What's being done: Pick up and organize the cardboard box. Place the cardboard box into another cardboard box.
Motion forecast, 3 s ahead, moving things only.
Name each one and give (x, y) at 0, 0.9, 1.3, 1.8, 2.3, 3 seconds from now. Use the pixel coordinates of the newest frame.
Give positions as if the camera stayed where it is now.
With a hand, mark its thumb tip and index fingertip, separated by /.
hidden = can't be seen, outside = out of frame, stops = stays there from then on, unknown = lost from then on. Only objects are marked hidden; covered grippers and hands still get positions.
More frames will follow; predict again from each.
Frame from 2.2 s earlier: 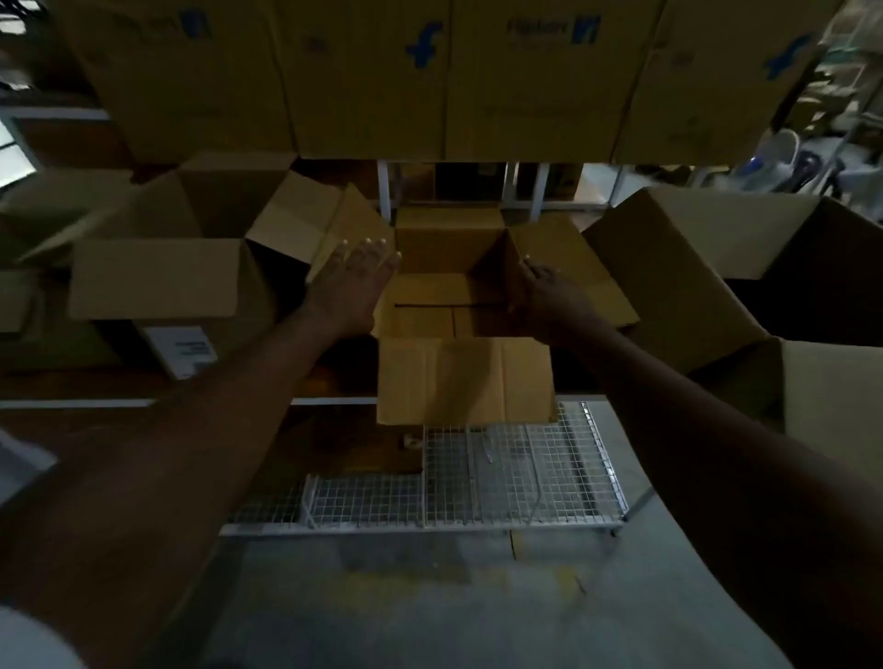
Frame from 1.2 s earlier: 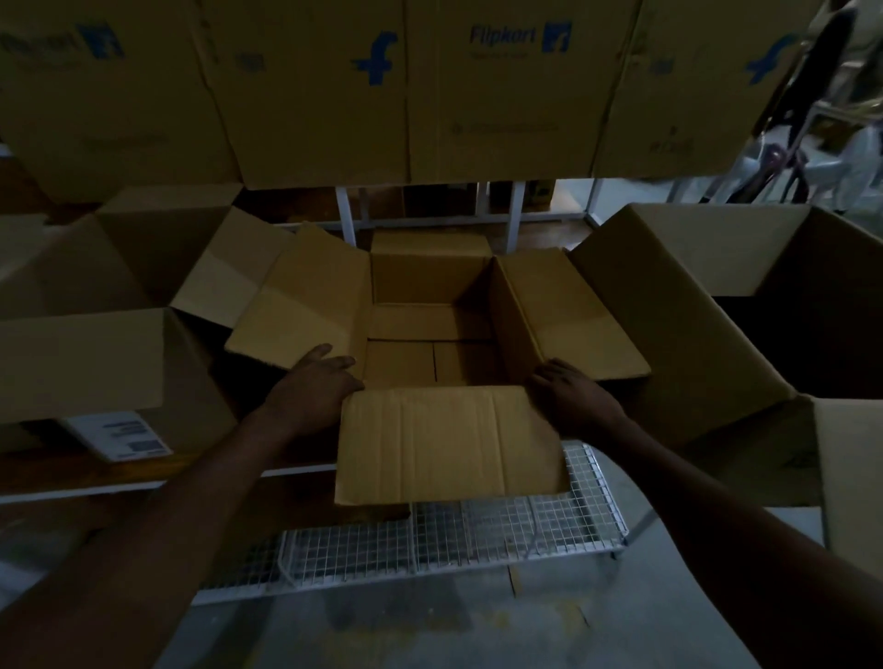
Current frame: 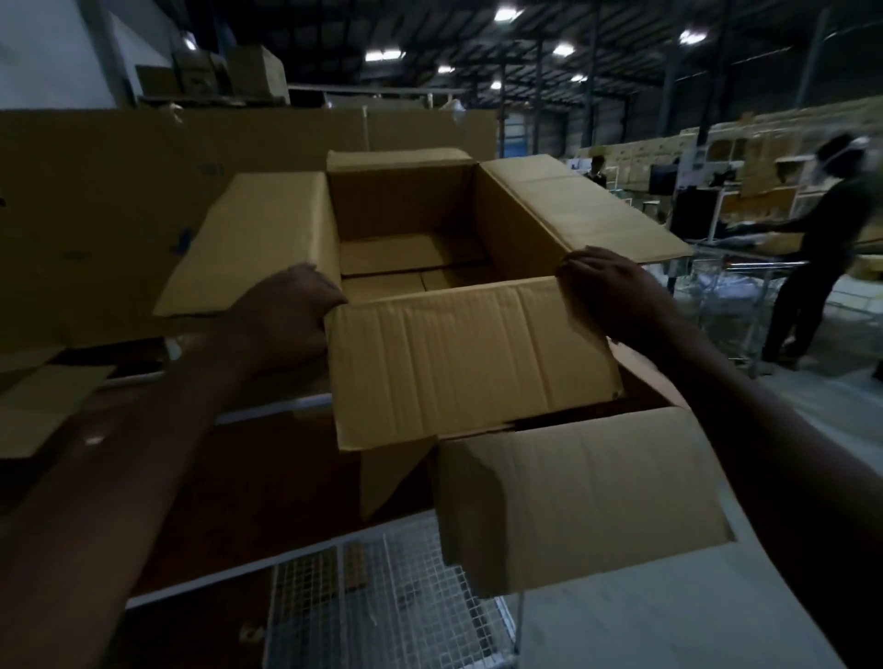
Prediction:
shallow yellow-brown cardboard box: (428, 283) (531, 383) (534, 394) (525, 391) (472, 386) (472, 386)
cardboard box with white label: (35, 407) (35, 407) (35, 407) (35, 407) (35, 407) outside
left hand: (344, 337)/(342, 336) (461, 422)/(469, 412) (458, 430)/(490, 398) (451, 409)/(440, 392) (138, 382)/(140, 346) outside
right hand: (587, 288)/(563, 273) (632, 399)/(613, 386) (652, 400)/(629, 367) (533, 393)/(541, 366) (249, 357)/(273, 324) outside

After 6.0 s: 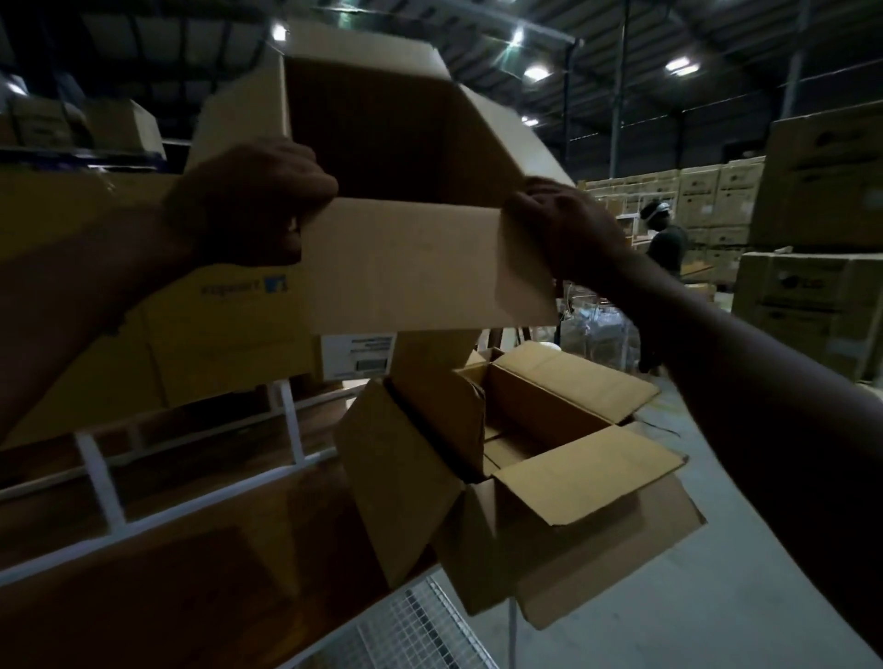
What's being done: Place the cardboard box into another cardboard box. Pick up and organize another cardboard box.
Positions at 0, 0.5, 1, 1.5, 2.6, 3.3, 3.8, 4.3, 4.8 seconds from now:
cardboard box with white label: hidden hidden (493, 370) (493, 396) (499, 400) (504, 410) stops

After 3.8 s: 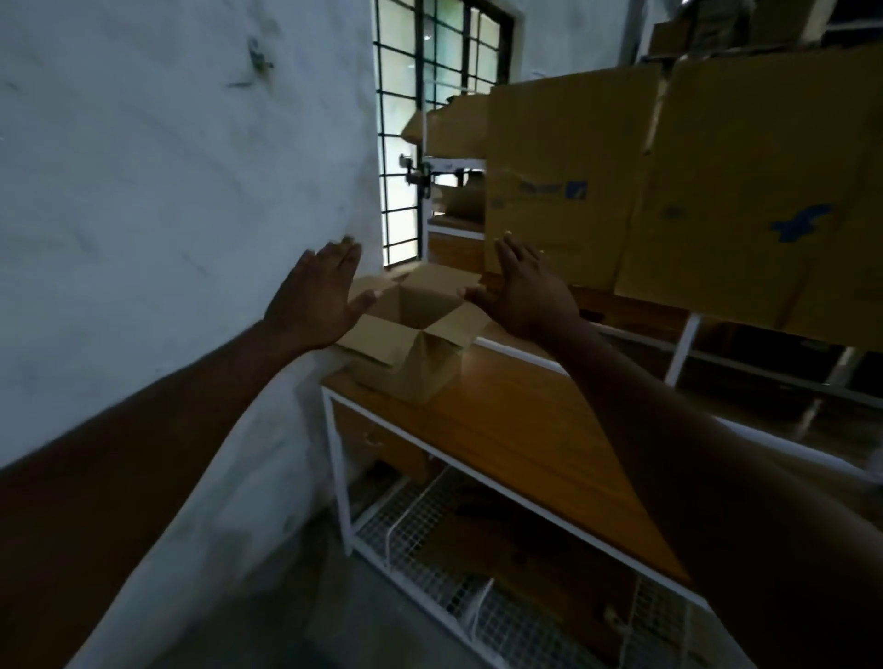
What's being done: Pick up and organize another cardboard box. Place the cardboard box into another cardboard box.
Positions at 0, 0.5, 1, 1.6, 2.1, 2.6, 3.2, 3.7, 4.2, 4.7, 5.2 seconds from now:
small plain cardboard box: (411, 338) (411, 338) (411, 338) (393, 311) (407, 305) (521, 266) outside outside hidden hidden outside
left hand: (375, 292)/(352, 250) (364, 284)/(351, 262) (381, 293)/(375, 284) (374, 319)/(368, 325) (385, 326)/(391, 328) (488, 295)/(492, 288) outside/(867, 322) outside unknown
right hand: (461, 286)/(501, 238) (397, 279)/(423, 261) (392, 301)/(413, 282) (370, 329)/(396, 332) (406, 330)/(408, 333) (508, 305)/(516, 306) outside outside unknown

